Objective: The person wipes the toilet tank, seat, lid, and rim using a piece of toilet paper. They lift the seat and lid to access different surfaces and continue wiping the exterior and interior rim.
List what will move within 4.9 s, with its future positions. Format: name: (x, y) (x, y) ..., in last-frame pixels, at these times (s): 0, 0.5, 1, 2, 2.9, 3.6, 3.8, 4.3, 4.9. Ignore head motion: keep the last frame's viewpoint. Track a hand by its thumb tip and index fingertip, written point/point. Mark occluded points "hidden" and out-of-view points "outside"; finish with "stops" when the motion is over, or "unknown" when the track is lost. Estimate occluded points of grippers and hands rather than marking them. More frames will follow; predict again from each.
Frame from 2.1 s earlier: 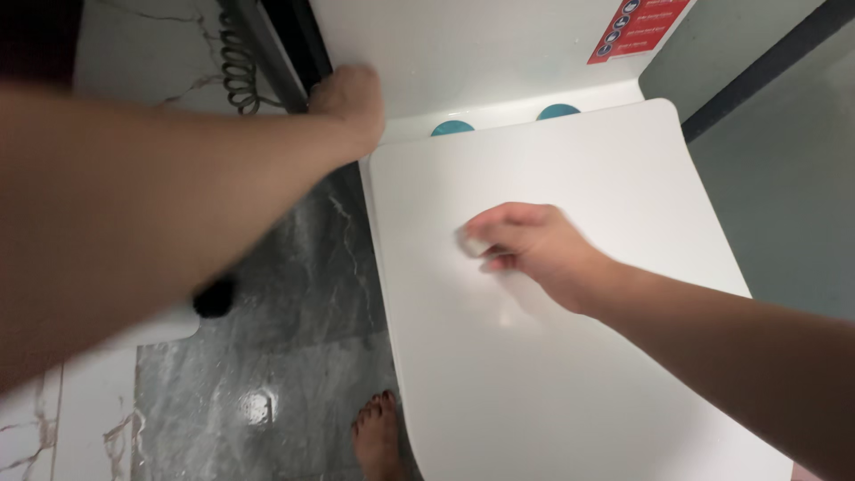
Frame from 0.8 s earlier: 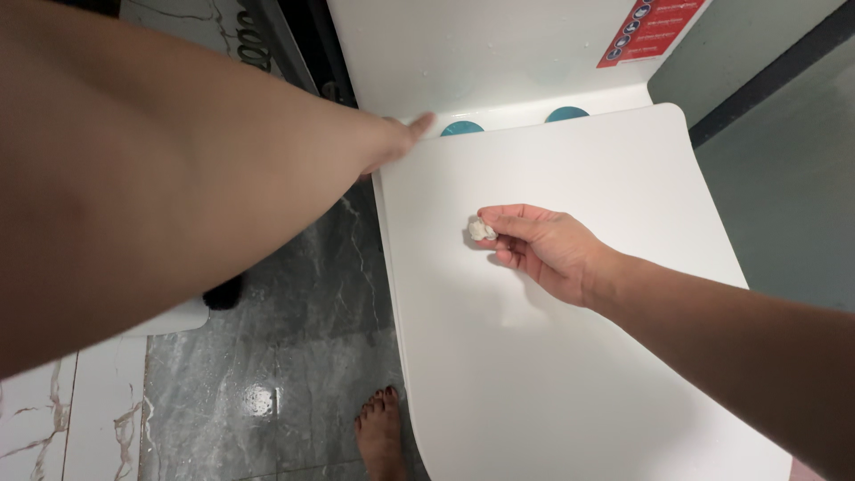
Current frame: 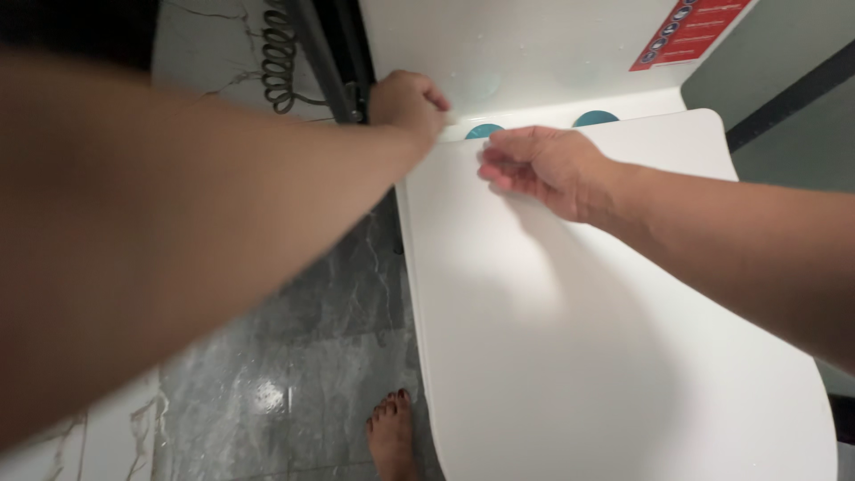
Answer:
small crumpled tissue wad: (484, 152) (475, 177) (479, 178) hidden (535, 256) hidden hidden hidden hidden
left hand: (447, 119)/(447, 109) (399, 126)/(396, 129) (387, 111)/(388, 114) (476, 183)/(462, 174) (514, 271)/(523, 248) (463, 187)/(461, 155) (493, 157)/(495, 121) (608, 159)/(601, 139) (562, 45)/(579, 107)
right hand: (502, 137)/(495, 146) (485, 178)/(480, 175) (492, 180)/(486, 176) (530, 191)/(511, 196) (533, 263)/(525, 254) outside outside outside unknown

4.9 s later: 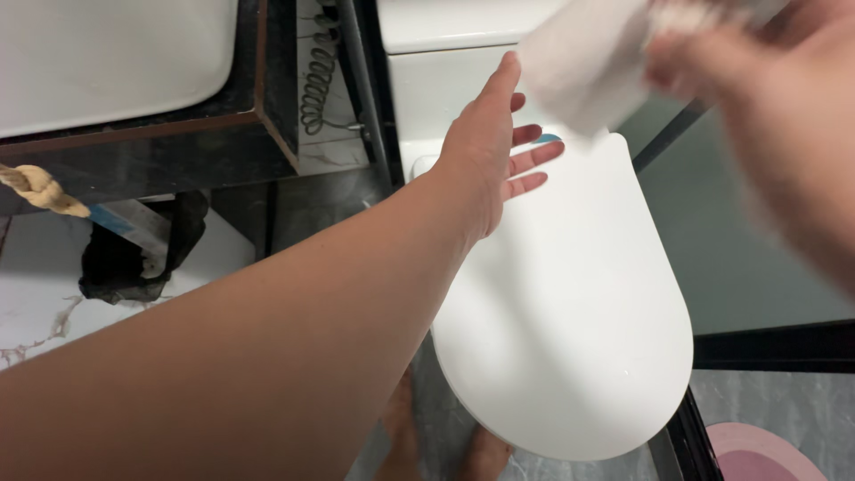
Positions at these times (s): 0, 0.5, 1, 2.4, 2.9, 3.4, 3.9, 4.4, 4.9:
small crumpled tissue wad: (684, 19) (689, 129) (622, 225) hidden hidden hidden hidden hidden hidden
toilet paper roll: (588, 64) (585, 130) (606, 138) (571, 162) (594, 201) (554, 160) (550, 131) (536, 140) (474, 101)
torn piece of toilet paper: hidden hidden hidden hidden hidden hidden hidden (550, 236) (584, 262)
left hand: (506, 69)/(525, 104) (555, 113)/(532, 142) (571, 99)/(558, 140) (488, 85)/(519, 147) (582, 125)/(542, 177) (511, 87)/(495, 128) (482, 83)/(528, 122) (473, 107)/(466, 162) (407, 99)/(424, 128)
right hand: (653, 58)/(659, 27) (700, 127)/(694, 108) (631, 204)/(595, 193) (674, 136)/(574, 135) (696, 116)/(638, 115) (625, 158)/(579, 154) (634, 174)/(563, 171) (564, 225)/(546, 211) (601, 267)/(581, 262)

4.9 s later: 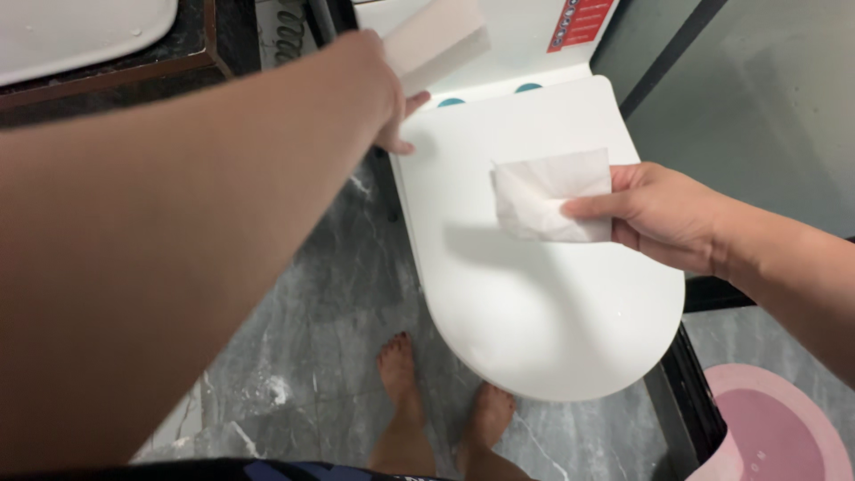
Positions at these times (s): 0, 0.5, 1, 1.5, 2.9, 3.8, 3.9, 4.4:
toilet paper roll: (436, 40) (461, 104) (471, 139) (474, 172) (423, 133) (409, 123) (410, 125) (413, 133)
torn piece of toilet paper: (550, 196) (517, 223) (527, 230) (523, 221) (456, 116) (395, 97) (394, 97) (387, 104)
left hand: (365, 40)/(386, 73) (402, 106)/(421, 135) (425, 126)/(415, 160) (480, 138)/(456, 146) (419, 101)/(400, 107) (404, 101)/(388, 110) (407, 101)/(391, 108) (416, 117)/(398, 125)
right hand: (566, 198)/(548, 199) (537, 230)/(534, 214) (555, 208)/(558, 199) (530, 245)/(519, 163) (472, 149)/(452, 107) (423, 105)/(403, 105) (420, 105)/(406, 106) (413, 102)/(398, 111)

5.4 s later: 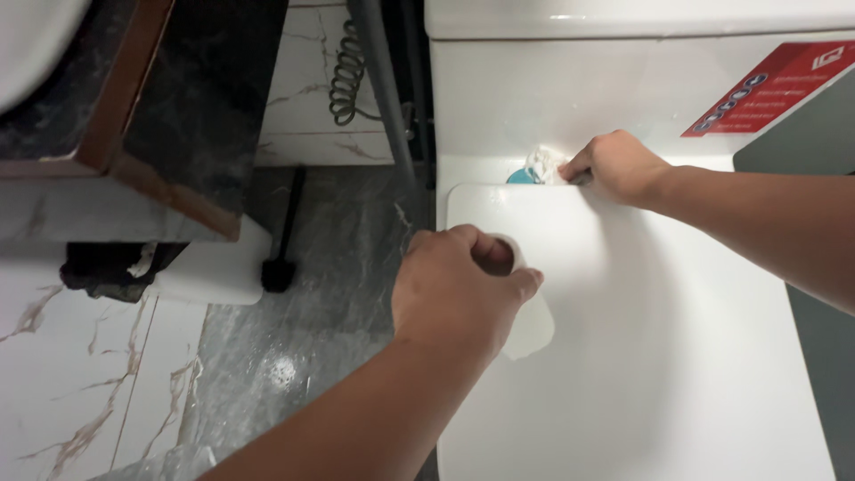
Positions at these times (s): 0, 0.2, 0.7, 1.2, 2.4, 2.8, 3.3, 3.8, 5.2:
toilet paper roll: (521, 307) (520, 306) (514, 311) (513, 319) (534, 321) (539, 323) (548, 330) (560, 320) (560, 353)
torn piece of toilet paper: (544, 164) (554, 174) (576, 164) (573, 179) (604, 163) (622, 134) (584, 67) (780, 52) (616, 429)
left hand: (541, 276)/(499, 277) (537, 276)/(498, 279) (533, 284)/(501, 283) (531, 293)/(497, 290) (550, 294)/(517, 294) (555, 296)/(519, 295) (568, 302)/(529, 300) (579, 293)/(542, 293) (586, 339)/(546, 324)
right hand: (588, 177)/(567, 173) (602, 182)/(572, 181) (635, 162)/(595, 164) (611, 178)/(588, 178) (648, 162)/(614, 165) (655, 143)/(636, 130) (616, 66)/(590, 63) (817, 37)/(782, 45) (643, 468)/(617, 435)

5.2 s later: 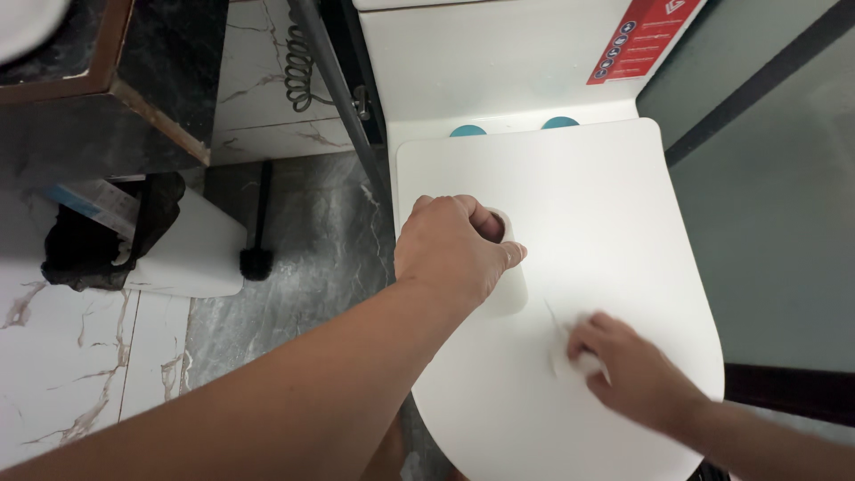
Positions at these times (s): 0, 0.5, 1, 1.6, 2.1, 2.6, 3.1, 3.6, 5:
toilet paper roll: (502, 270) (510, 283) (493, 317) hidden hidden hidden hidden hidden hidden
torn piece of toilet paper: (572, 347) (563, 373) (580, 328) outside hidden hidden hidden hidden hidden
left hand: (521, 255)/(490, 249) (538, 273)/(501, 256) (556, 307)/(490, 242) unknown
right hand: (595, 375)/(573, 352) (571, 400)/(567, 391) (578, 334)/(573, 322) unknown

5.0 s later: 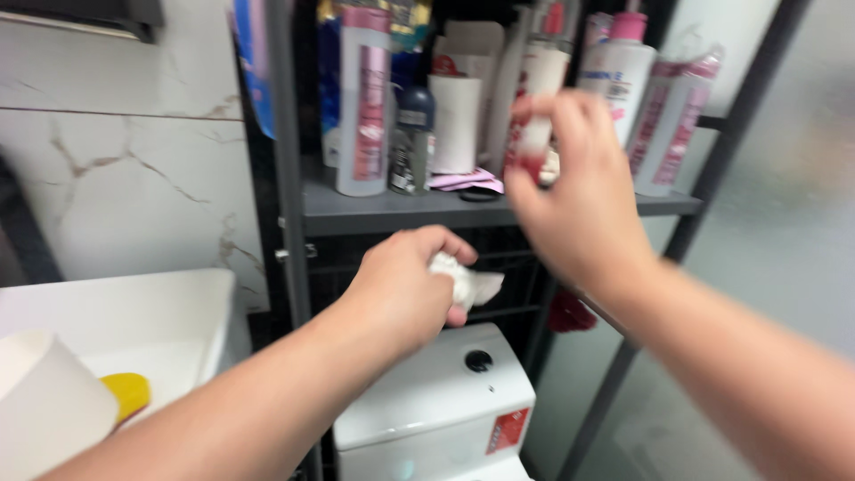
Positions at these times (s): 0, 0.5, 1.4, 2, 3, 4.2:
torn piece of toilet paper: (464, 282) (510, 428) outside outside outside (519, 441)
left hand: (438, 288)/(466, 264) (514, 419)/(509, 420) outside outside outside outside
right hand: (526, 175)/(528, 119) (504, 448)/(506, 398) outside outside outside (533, 453)/(518, 443)

